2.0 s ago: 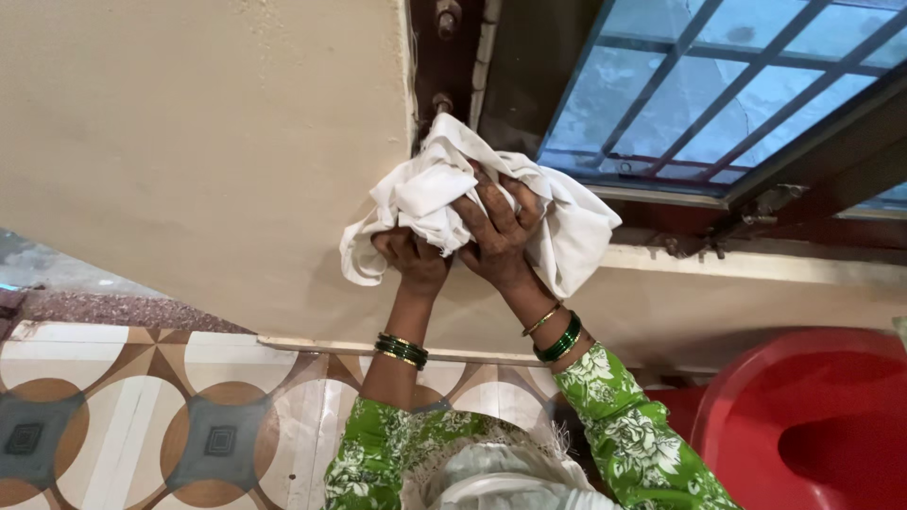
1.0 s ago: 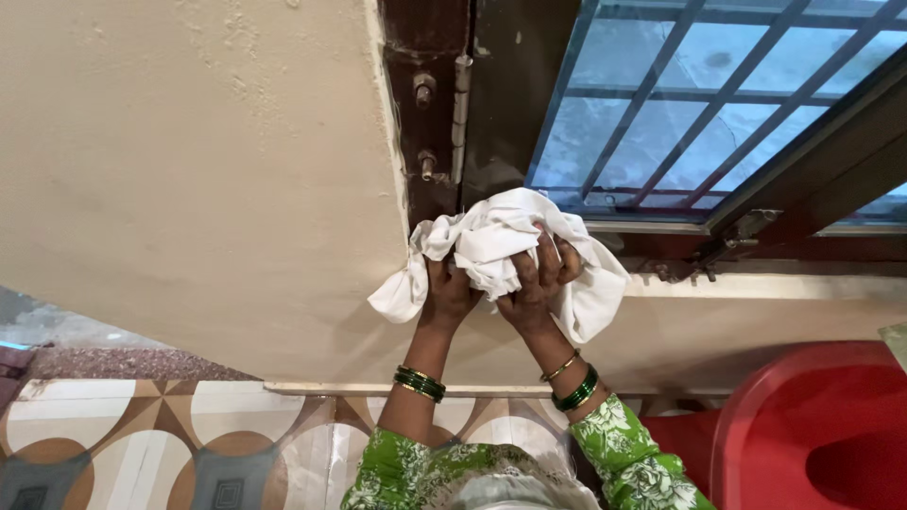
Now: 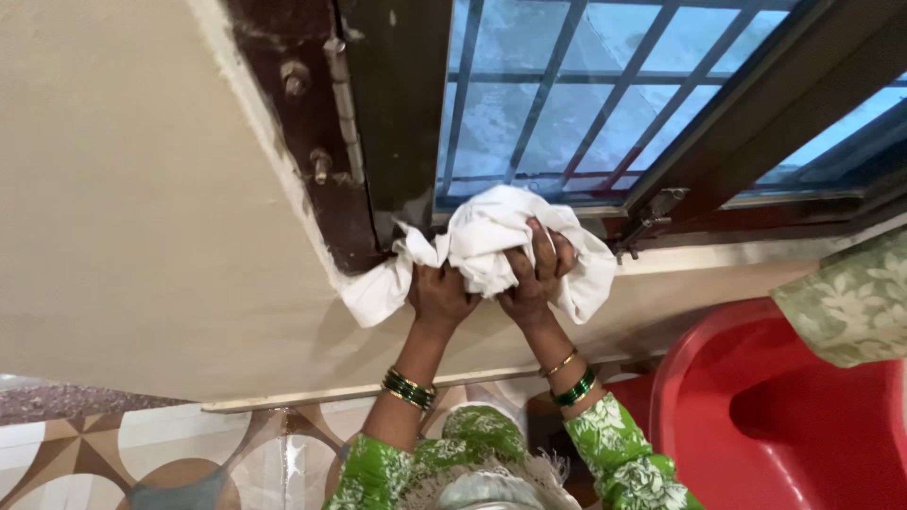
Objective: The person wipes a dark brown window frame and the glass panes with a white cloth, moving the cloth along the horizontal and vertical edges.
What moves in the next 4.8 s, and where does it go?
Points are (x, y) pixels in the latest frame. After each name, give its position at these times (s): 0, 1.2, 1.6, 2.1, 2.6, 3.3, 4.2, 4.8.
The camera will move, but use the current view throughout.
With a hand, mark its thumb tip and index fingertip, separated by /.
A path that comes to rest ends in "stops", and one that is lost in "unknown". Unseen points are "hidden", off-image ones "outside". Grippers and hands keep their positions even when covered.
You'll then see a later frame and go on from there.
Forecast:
white cloth: (485, 249) (560, 205) (573, 216) (539, 253) (741, 170) (702, 240) (806, 198) (721, 232)
left hand: (487, 275)/(456, 240) (525, 246)/(531, 216) (565, 238)/(552, 219) (532, 274)/(518, 253) (695, 224)/(713, 187) unknown
right hand: (488, 261)/(506, 239) (586, 250)/(608, 202) (581, 239)/(624, 202) (552, 266)/(581, 241) (751, 208)/(820, 188) (711, 245)/(739, 227) (797, 209)/(841, 195) (736, 245)/(781, 232)

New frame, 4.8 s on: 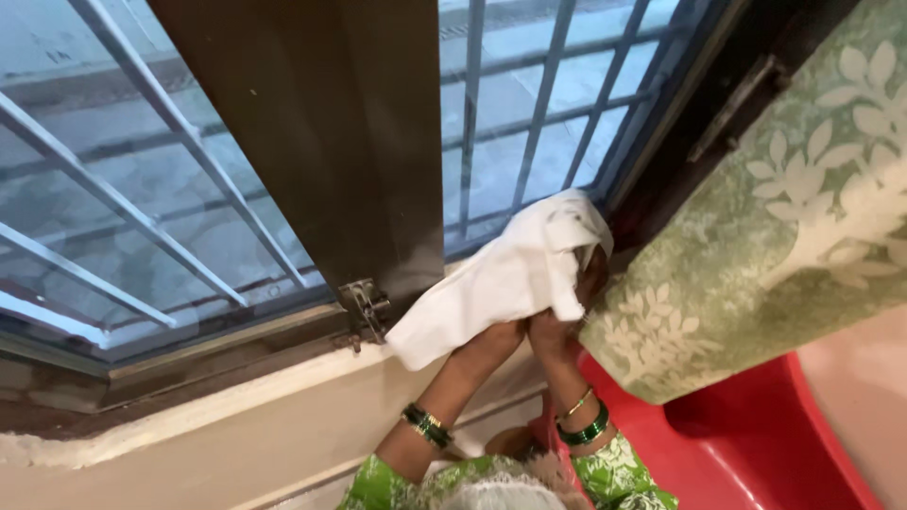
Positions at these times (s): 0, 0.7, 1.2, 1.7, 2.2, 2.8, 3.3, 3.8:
white cloth: (510, 276) (496, 287) (465, 310) (423, 323) (410, 336) (256, 369) (279, 372) (169, 370)
left hand: (535, 306)/(536, 266) (518, 309)/(510, 265) (486, 324)/(469, 282) (446, 313)/(424, 272) (441, 333)/(422, 290) (217, 399)/(255, 345) (292, 369)/(271, 332) (154, 356)/(120, 327)
right hand: (525, 287)/(556, 268) (506, 264)/(531, 257) (483, 314)/(503, 299) (436, 314)/(446, 300) (429, 354)/(435, 334) (285, 385)/(289, 347) (305, 385)/(289, 354) (155, 395)/(88, 389)

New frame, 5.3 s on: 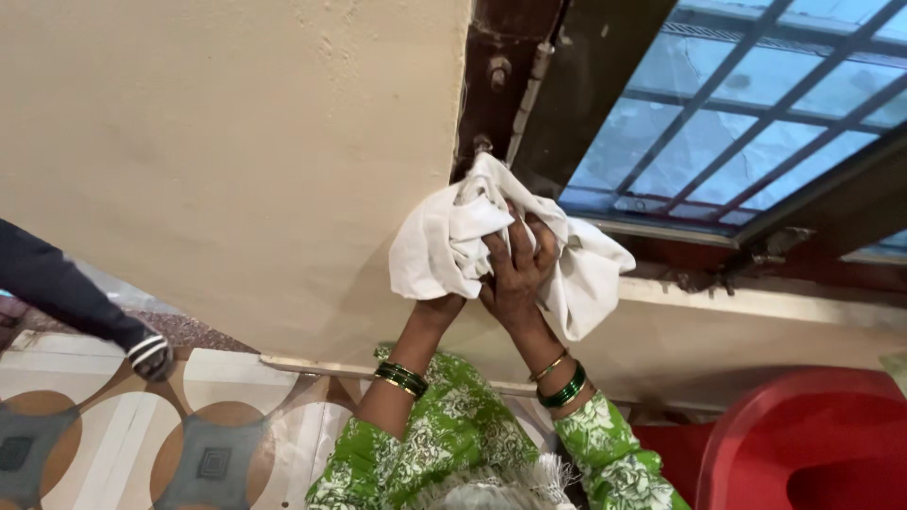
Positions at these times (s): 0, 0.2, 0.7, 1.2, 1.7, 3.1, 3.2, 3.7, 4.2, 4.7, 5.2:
white cloth: (496, 244) (526, 204) (511, 252) (532, 208) (517, 242) (594, 206) (609, 194) (599, 225) (579, 254) (637, 215) (632, 222)
left hand: (486, 236)/(480, 203) (493, 212)/(487, 178) (487, 222)/(492, 197) (481, 233)/(475, 191) (487, 246)/(481, 210) (565, 234)/(552, 189) (584, 220)/(572, 172) (576, 240)/(563, 196) (564, 267)/(550, 226) (605, 246)/(598, 199) (603, 246)/(593, 200)
right hand: (486, 258)/(487, 225) (519, 223)/(508, 189) (481, 258)/(498, 236) (515, 226)/(511, 205) (500, 246)/(496, 231) (596, 247)/(614, 200) (611, 230)/(637, 186) (594, 248)/(618, 211) (571, 274)/(603, 242) (634, 237)/(672, 197) (627, 234)/(663, 204)

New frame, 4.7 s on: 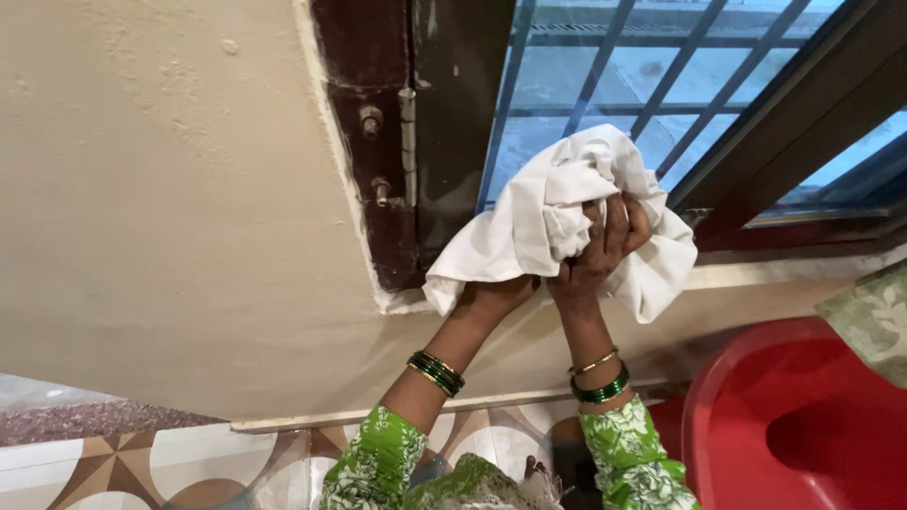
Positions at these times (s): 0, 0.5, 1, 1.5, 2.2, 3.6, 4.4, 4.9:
white cloth: (560, 220) (558, 226) (534, 251) (513, 264) (554, 218) (559, 194) (534, 232) (516, 255)
left hand: (540, 252)/(524, 209) (539, 252)/(520, 210) (526, 267)/(503, 229) (513, 276)/(481, 246) (542, 234)/(516, 202) (541, 228)/(515, 184) (512, 254)/(501, 230) (507, 283)/(489, 255)
right hand: (559, 243)/(586, 199) (553, 240)/(582, 205) (532, 274)/(559, 238) (525, 288)/(529, 256) (566, 244)/(568, 203) (586, 219)/(590, 174) (549, 252)/(550, 222) (525, 275)/(524, 251)

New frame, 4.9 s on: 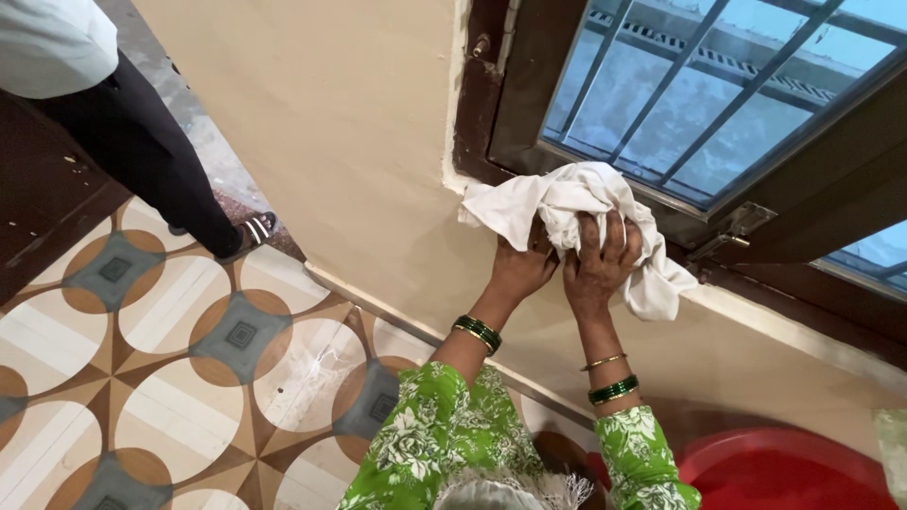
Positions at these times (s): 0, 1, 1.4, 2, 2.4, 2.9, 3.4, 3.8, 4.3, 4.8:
white cloth: (578, 224) (581, 223) (579, 224) (579, 220) (547, 168) (532, 205) (531, 206) (549, 161) (536, 197) (533, 184)
left hand: (559, 251)/(555, 215) (560, 247)/(556, 207) (560, 250)/(556, 207) (559, 248)/(548, 203) (498, 193)/(496, 168) (498, 211)/(486, 183) (497, 210)/(480, 183) (500, 181)/(504, 151) (500, 199)/(501, 178) (501, 200)/(506, 176)
right hand: (576, 244)/(585, 215) (577, 247)/(586, 217) (575, 246)/(585, 216) (577, 245)/(582, 213) (534, 197)/(526, 161) (524, 216)/(515, 191) (522, 218)/(513, 191) (543, 181)/(535, 143) (517, 215)/(524, 184) (523, 206)/(525, 170)

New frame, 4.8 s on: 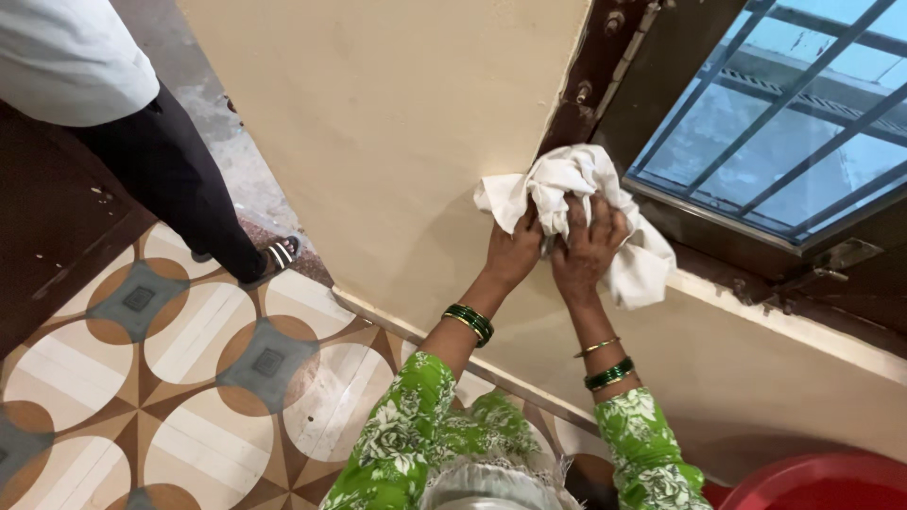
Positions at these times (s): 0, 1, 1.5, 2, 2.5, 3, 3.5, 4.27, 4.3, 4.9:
white cloth: (575, 210) (566, 217) (620, 175) (593, 219) (662, 194) (669, 193) (670, 197) (761, 215) (763, 214) (803, 233)
left hand: (540, 225)/(545, 201) (542, 228)/(535, 201) (582, 199)/(590, 170) (570, 233)/(565, 200) (629, 229)/(627, 185) (666, 206)/(653, 147) (656, 221)/(642, 174) (752, 248)/(754, 190) (753, 247)/(753, 190) (767, 277)/(789, 232)
right hand: (566, 232)/(571, 196) (555, 240)/(561, 206) (615, 200)/(646, 156) (583, 236)/(591, 201) (663, 224)/(680, 185) (664, 226)/(692, 181) (676, 227)/(689, 184) (778, 247)/(802, 209) (778, 246)/(802, 208) (824, 267)/(857, 238)

